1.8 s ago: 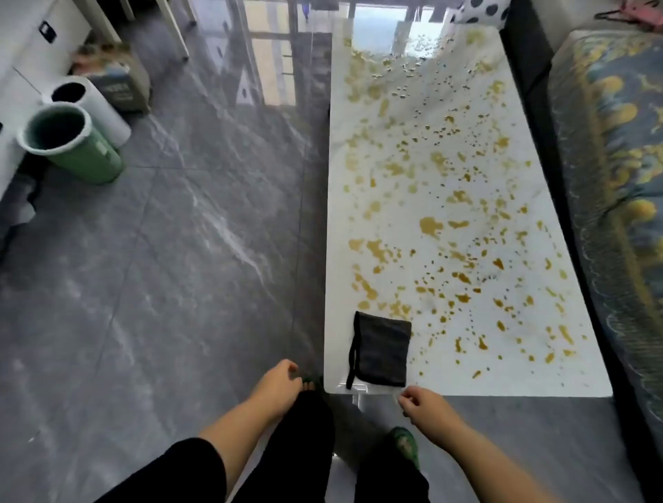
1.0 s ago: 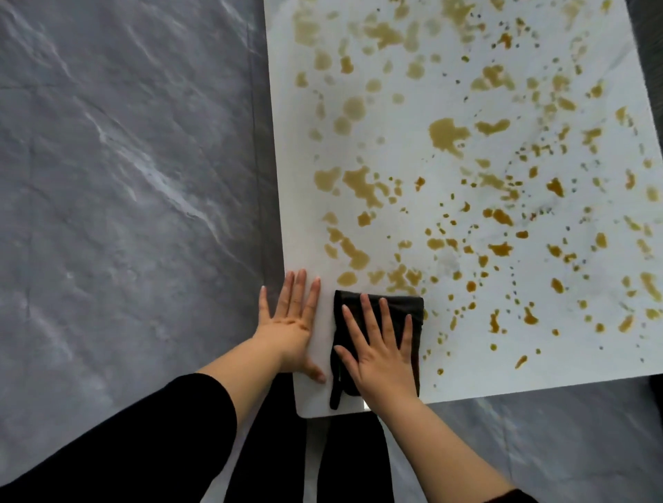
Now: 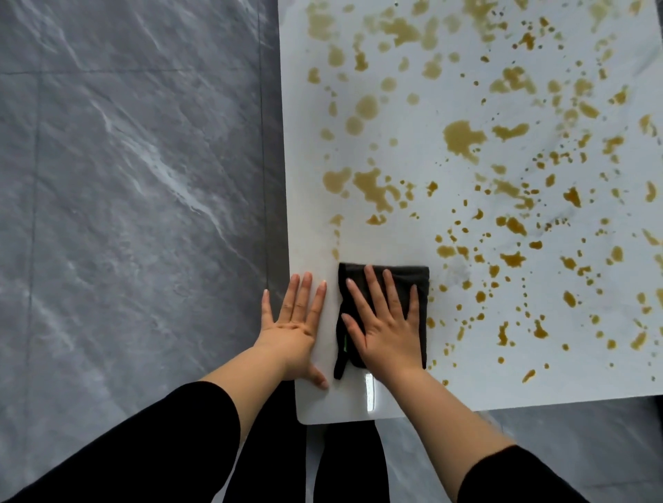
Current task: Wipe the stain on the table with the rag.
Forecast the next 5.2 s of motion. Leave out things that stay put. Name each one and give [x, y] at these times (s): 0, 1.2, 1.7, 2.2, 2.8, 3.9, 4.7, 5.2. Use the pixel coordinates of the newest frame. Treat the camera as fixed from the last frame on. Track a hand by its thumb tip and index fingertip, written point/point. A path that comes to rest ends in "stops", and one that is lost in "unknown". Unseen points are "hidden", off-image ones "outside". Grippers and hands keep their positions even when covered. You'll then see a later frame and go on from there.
black rag: [384, 315] [356, 182] [371, 228] [354, 171] [394, 260] [451, 270] [490, 276] [465, 327]
right hand: [348, 315]/[355, 277] [324, 182]/[323, 153] [341, 235]/[338, 203] [322, 172]/[322, 143] [363, 266]/[365, 232] [413, 264]/[423, 232] [452, 266]/[462, 234] [423, 323]/[431, 287]

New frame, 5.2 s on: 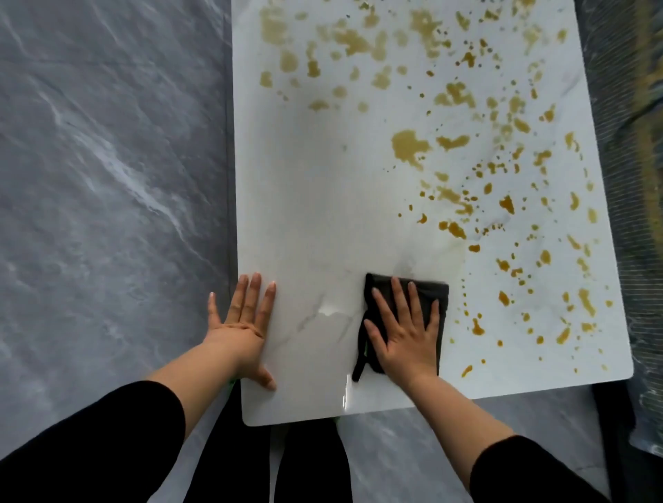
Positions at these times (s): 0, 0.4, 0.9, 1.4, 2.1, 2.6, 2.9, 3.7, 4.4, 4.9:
black rag: [405, 326] [414, 230] [409, 234] [412, 179] [449, 329] [419, 346] [437, 351] [448, 350] [462, 266] [462, 283]
left hand: [279, 389]/[263, 283] [279, 389]/[264, 283] [278, 387]/[263, 282] [279, 386]/[263, 283] [330, 356]/[323, 255] [408, 286]/[385, 244] [415, 288]/[372, 229] [421, 286]/[383, 230] [413, 286]/[382, 230] [421, 285]/[381, 228]
right hand: [369, 323]/[378, 288] [380, 222]/[391, 196] [374, 229]/[383, 201] [377, 170]/[386, 144] [409, 316]/[424, 282] [431, 315]/[426, 305] [460, 348]/[455, 346] [425, 328]/[443, 299] [440, 243]/[463, 218] [435, 279]/[448, 249]

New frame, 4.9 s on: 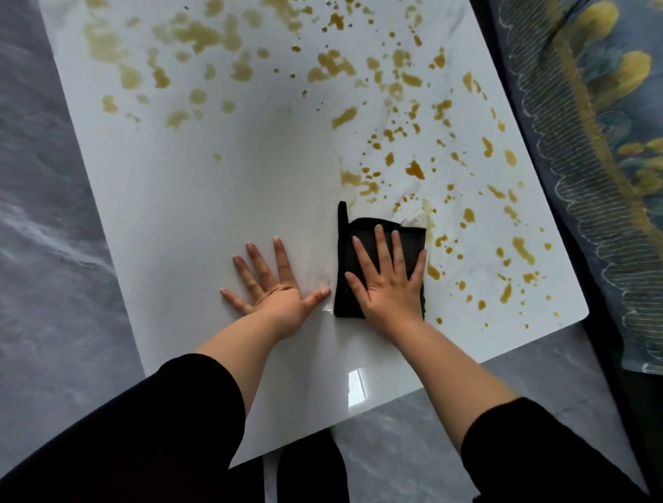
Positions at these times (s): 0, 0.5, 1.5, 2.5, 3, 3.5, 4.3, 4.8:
black rag: [381, 270] [367, 219] [361, 230] [400, 332] [436, 301] [442, 239] [399, 134] [398, 166]
left hand: [335, 285]/[272, 237] [340, 295]/[273, 238] [343, 313]/[271, 237] [347, 319]/[277, 238] [347, 320]/[276, 239] [347, 316]/[275, 239] [345, 312]/[275, 242] [344, 311]/[273, 242]
right hand: [351, 274]/[360, 237] [334, 223]/[345, 187] [331, 237]/[336, 199] [362, 340]/[385, 298] [398, 297]/[428, 265] [403, 228]/[433, 197] [363, 149]/[372, 111] [367, 184]/[368, 143]

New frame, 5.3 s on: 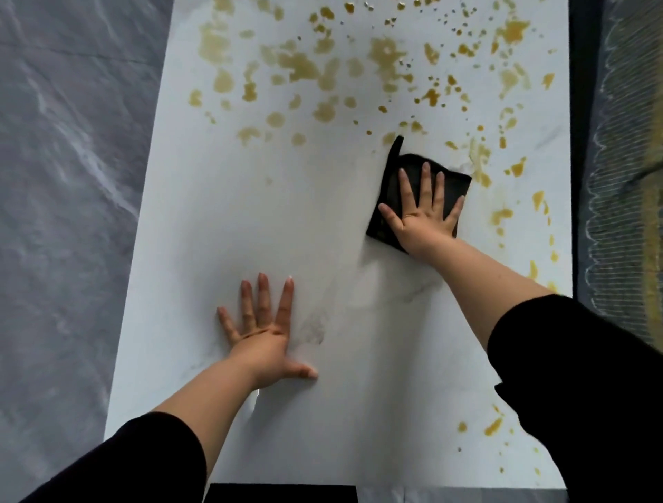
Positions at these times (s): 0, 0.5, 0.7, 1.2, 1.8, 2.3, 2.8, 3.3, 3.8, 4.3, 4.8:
black rag: [420, 205] [410, 384] [409, 386] [417, 390] [451, 399] [527, 333] [467, 300] [475, 292] [498, 322] [452, 384] [425, 386]
left hand: [321, 380]/[287, 280] [324, 382]/[287, 280] [324, 384]/[288, 283] [395, 357]/[358, 284] [378, 346]/[358, 286] [382, 347]/[356, 285] stops
right hand: [380, 205]/[402, 171] [368, 393]/[394, 347] [359, 397]/[396, 377] [414, 396]/[405, 387] [524, 373]/[526, 375] [584, 290]/[585, 292] [536, 265]/[526, 254] [493, 286]/[495, 295] [554, 304]/[550, 305] [515, 384]/[517, 383] [390, 369]/[420, 336]

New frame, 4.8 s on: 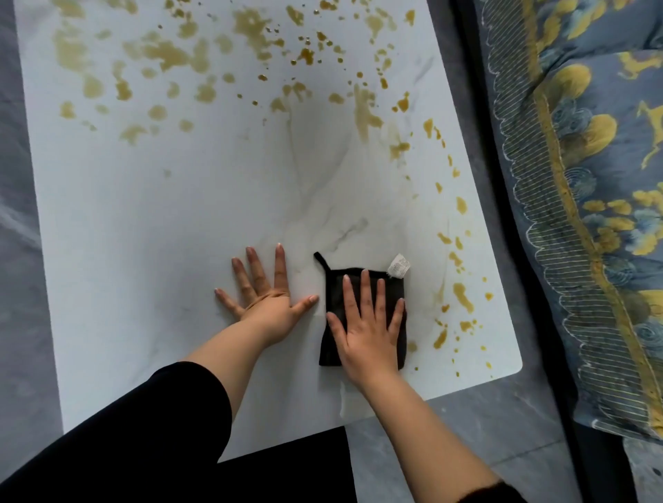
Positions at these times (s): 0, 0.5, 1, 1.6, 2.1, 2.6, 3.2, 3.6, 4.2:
black rag: [364, 318] [399, 362] [449, 359] [465, 358] [462, 267] [438, 175] [417, 155] [422, 182] [424, 183]
right hand: [329, 314]/[349, 276] [369, 353]/[389, 320] [416, 350]/[441, 320] [434, 349]/[456, 320] [430, 263]/[444, 232] [409, 171]/[418, 145] [386, 156]/[393, 127] [392, 189]/[394, 157] [394, 184]/[401, 152]

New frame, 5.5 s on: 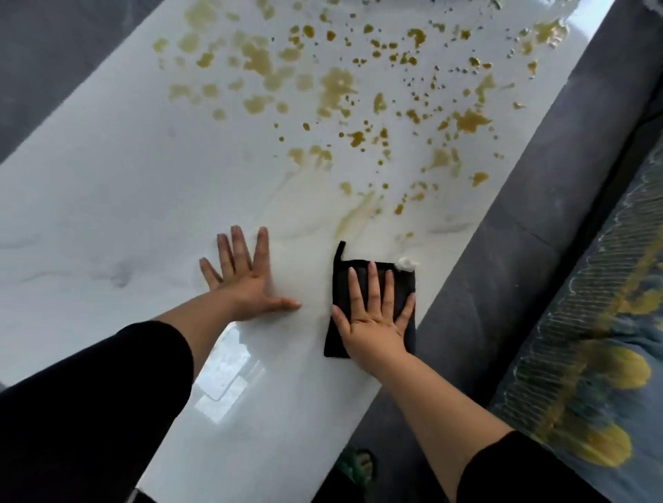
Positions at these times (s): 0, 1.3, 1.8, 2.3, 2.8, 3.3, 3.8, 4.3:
black rag: [372, 309] [384, 291] [390, 290] [425, 245] [389, 232] [376, 246] [288, 210] [281, 240]
left hand: [306, 307]/[259, 227] [303, 302]/[253, 227] [327, 287]/[270, 306] [343, 282]/[273, 306] [367, 287]/[272, 306] [373, 292]/[271, 306] stops
right hand: [333, 305]/[353, 268] [356, 310]/[347, 268] [396, 275]/[407, 256] [434, 221]/[429, 198] [369, 261]/[350, 225] [365, 278]/[336, 257] [271, 240]/[245, 215] [267, 270]/[238, 250]

